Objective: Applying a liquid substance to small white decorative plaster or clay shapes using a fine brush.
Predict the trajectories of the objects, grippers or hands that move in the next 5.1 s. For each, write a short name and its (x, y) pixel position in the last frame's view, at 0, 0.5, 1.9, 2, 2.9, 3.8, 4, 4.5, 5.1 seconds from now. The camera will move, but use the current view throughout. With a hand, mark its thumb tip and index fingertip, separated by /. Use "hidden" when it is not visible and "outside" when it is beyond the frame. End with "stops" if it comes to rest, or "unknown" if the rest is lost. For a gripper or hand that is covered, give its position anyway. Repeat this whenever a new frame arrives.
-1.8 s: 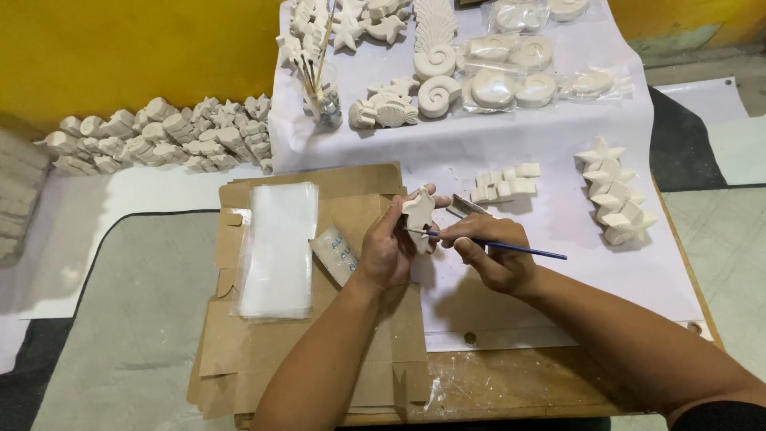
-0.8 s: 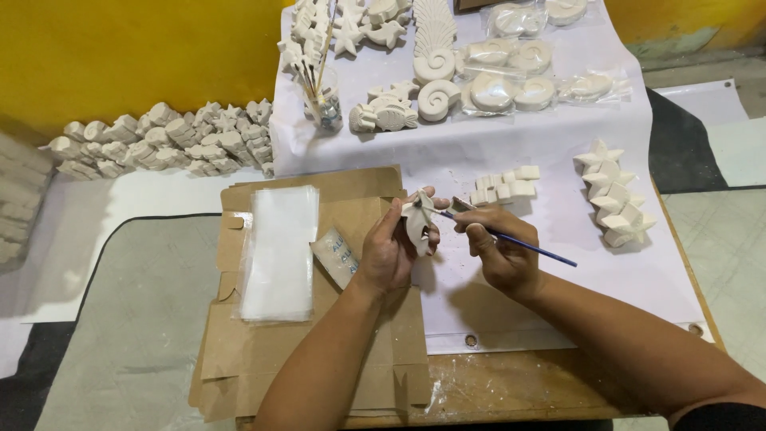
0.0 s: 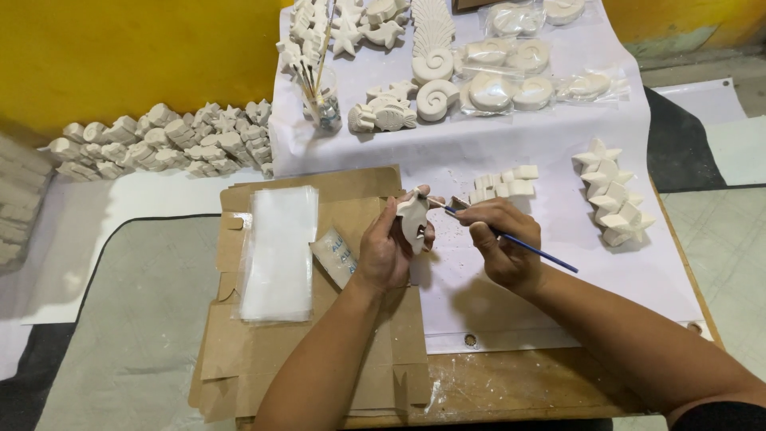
blue fine paintbrush: (498, 232) (499, 231) (490, 241) (487, 243) (491, 236) (490, 245) (489, 240) (484, 246) (483, 246)
left hand: (392, 197)/(427, 187) (390, 198)/(424, 188) (382, 195)/(419, 183) (383, 196)/(420, 184) (378, 195)/(415, 182) stops
right hand: (474, 220)/(460, 219) (477, 217)/(461, 221) (461, 235)/(446, 240) (457, 236)/(441, 241) (464, 230)/(450, 237) (461, 235)/(449, 235) (463, 232)/(450, 230) (456, 243)/(445, 253) (454, 241)/(439, 246)

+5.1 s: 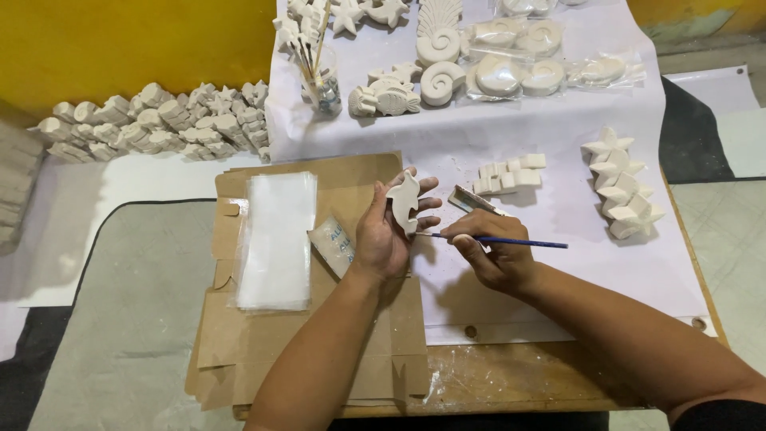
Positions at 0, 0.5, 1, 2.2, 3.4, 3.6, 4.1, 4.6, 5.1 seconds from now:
left hand: (376, 183)/(413, 170) (373, 180)/(412, 180) (381, 182)/(416, 189) (389, 187)/(427, 200) (392, 189)/(420, 194) (384, 188)/(418, 189) (375, 188)/(414, 187) (372, 192)/(417, 187) (374, 196)/(417, 190)
right hand: (458, 233)/(442, 238) (468, 227)/(457, 221) (456, 231)/(445, 228) (468, 238)/(454, 236) (454, 250)/(440, 250) (455, 238)/(444, 235) (462, 234)/(446, 233) (449, 239)/(434, 244) (455, 226)/(442, 218)

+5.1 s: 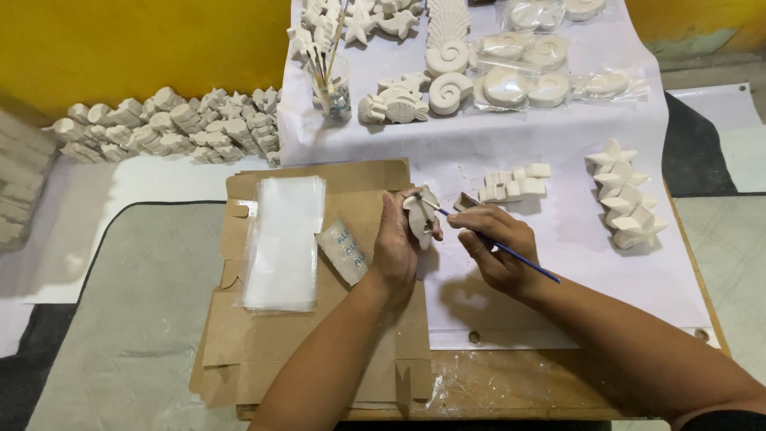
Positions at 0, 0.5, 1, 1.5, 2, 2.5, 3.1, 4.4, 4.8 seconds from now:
white plaster dolphin: (420, 217) (422, 214) (426, 215) (424, 216) (411, 212) (410, 209) (407, 208) (407, 216) (398, 219)
blue fine paintbrush: (490, 238) (503, 242) (492, 246) (492, 244) (505, 234) (498, 236) (495, 235) (487, 255) (507, 244)
left hand: (382, 200)/(424, 195) (380, 201)/(424, 193) (386, 202)/(427, 194) (384, 201)/(426, 193) (384, 196)/(411, 188) (381, 197)/(410, 188) (382, 195)/(407, 187) (390, 191)/(416, 192) (377, 198)/(409, 198)
right hand: (462, 231)/(450, 223) (472, 230)/(456, 228) (459, 238)/(445, 238) (461, 236)/(446, 235) (474, 228)/(460, 233) (466, 235)/(453, 239) (462, 233)/(452, 242) (454, 253)/(446, 258) (476, 239)/(460, 242)

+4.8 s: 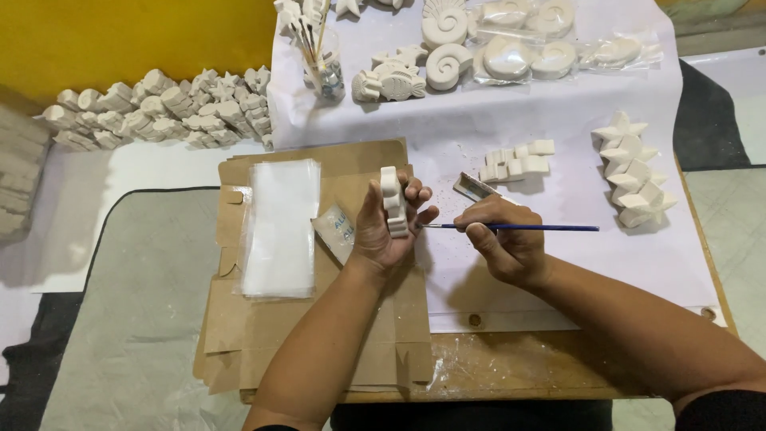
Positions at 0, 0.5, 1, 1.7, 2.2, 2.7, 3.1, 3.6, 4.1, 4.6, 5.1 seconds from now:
white plaster dolphin: (394, 202) (401, 207) (402, 209) (410, 215) (415, 220) (413, 215) (409, 205) (413, 206) stops
blue fine paintbrush: (506, 226) (485, 224) (500, 223) (497, 237) (494, 236) (513, 220) (487, 248) (507, 230) (505, 223) (507, 228) (514, 215)
left hand: (371, 180)/(405, 179) (384, 182)/(420, 184) (382, 184)/(426, 189) (401, 197)/(434, 200) (412, 200)/(440, 205) (403, 188)/(438, 198) (394, 170)/(432, 183) (390, 169)/(428, 187) (401, 177)/(427, 181) (406, 179)/(427, 184) (408, 180)/(430, 186)
right hand: (473, 221)/(457, 225) (458, 219)/(445, 205) (466, 220)/(448, 217) (451, 234)/(435, 229) (451, 235)/(437, 237) (473, 216)/(460, 224) (451, 232)/(444, 226) (470, 217)/(460, 212) (468, 212)/(454, 210) (468, 215)/(456, 214) (480, 203)/(469, 204)

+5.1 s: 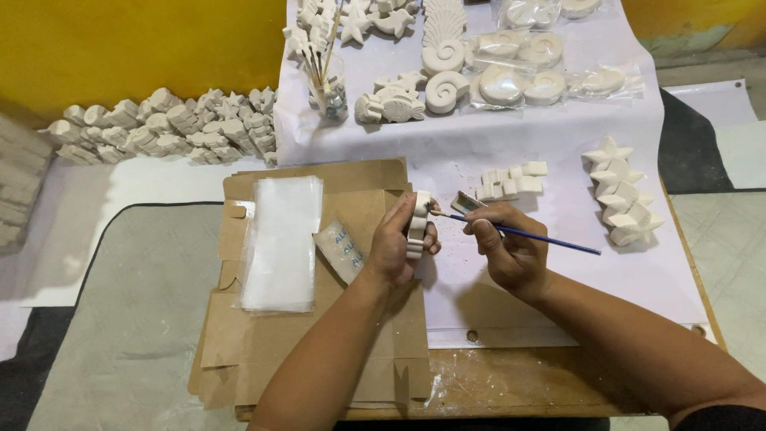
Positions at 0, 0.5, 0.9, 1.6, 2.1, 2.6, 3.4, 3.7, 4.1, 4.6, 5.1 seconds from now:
blue fine paintbrush: (512, 231) (523, 215) (526, 219) (533, 206) (536, 202) (515, 215) (514, 224) (521, 221) (527, 223) (531, 229) (514, 234)
left hand: (411, 197)/(432, 203) (418, 201)/(434, 208) (420, 202)/(433, 209) (445, 221)/(439, 207) (400, 191)/(430, 189) (405, 193)/(440, 197) (411, 199)/(445, 200) (414, 200)/(448, 203) (412, 203)/(448, 203) (407, 196)/(443, 195) (404, 196)/(437, 195)
right hand: (479, 220)/(470, 220) (494, 205)/(477, 209) (496, 206)/(484, 206) (504, 196)/(488, 208) (512, 191)/(489, 203) (483, 204)/(470, 204) (482, 210)/(470, 206) (490, 210)/(478, 207) (494, 211)/(483, 212) (502, 221)/(483, 230) (484, 221)/(473, 226)

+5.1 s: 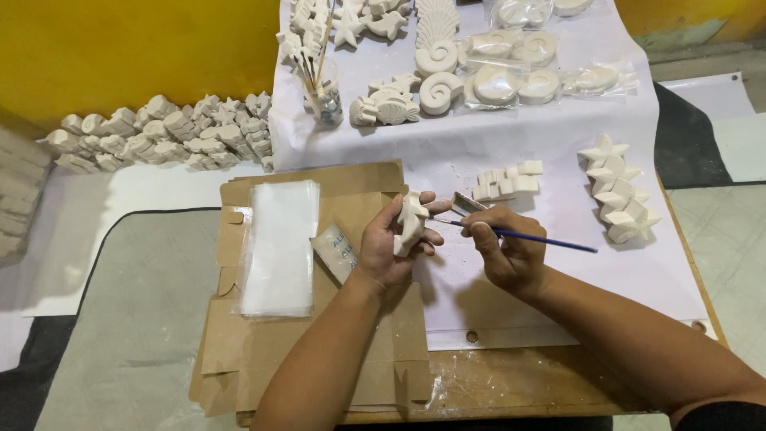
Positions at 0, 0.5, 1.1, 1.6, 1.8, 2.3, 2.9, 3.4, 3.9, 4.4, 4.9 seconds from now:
white plaster dolphin: (410, 221) (408, 219) (403, 217) (401, 217) (401, 216) (401, 216) (408, 217) (413, 217) (415, 221) (379, 207) (418, 216)
blue fine paintbrush: (509, 233) (512, 243) (483, 255) (479, 269) (473, 266) (469, 272) (508, 239) (509, 220) (498, 228) (433, 227) (433, 227)
left hand: (400, 198)/(432, 196) (397, 195)/(429, 192) (389, 194)/(420, 191) (388, 196)/(418, 192) (387, 194)/(417, 190) (385, 194)/(416, 189) (392, 193)/(423, 192) (399, 197)/(425, 193) (401, 199)/(427, 193) (352, 195)/(377, 179) (400, 201)/(422, 187)
right hand: (479, 221)/(468, 227) (480, 232)/(465, 238) (453, 253)/(443, 254) (443, 264)/(430, 256) (442, 262)/(429, 250) (437, 270)/(423, 263) (476, 220)/(469, 216) (480, 201)/(472, 200) (466, 210)/(459, 206) (449, 226)/(434, 206) (434, 236)/(440, 197)

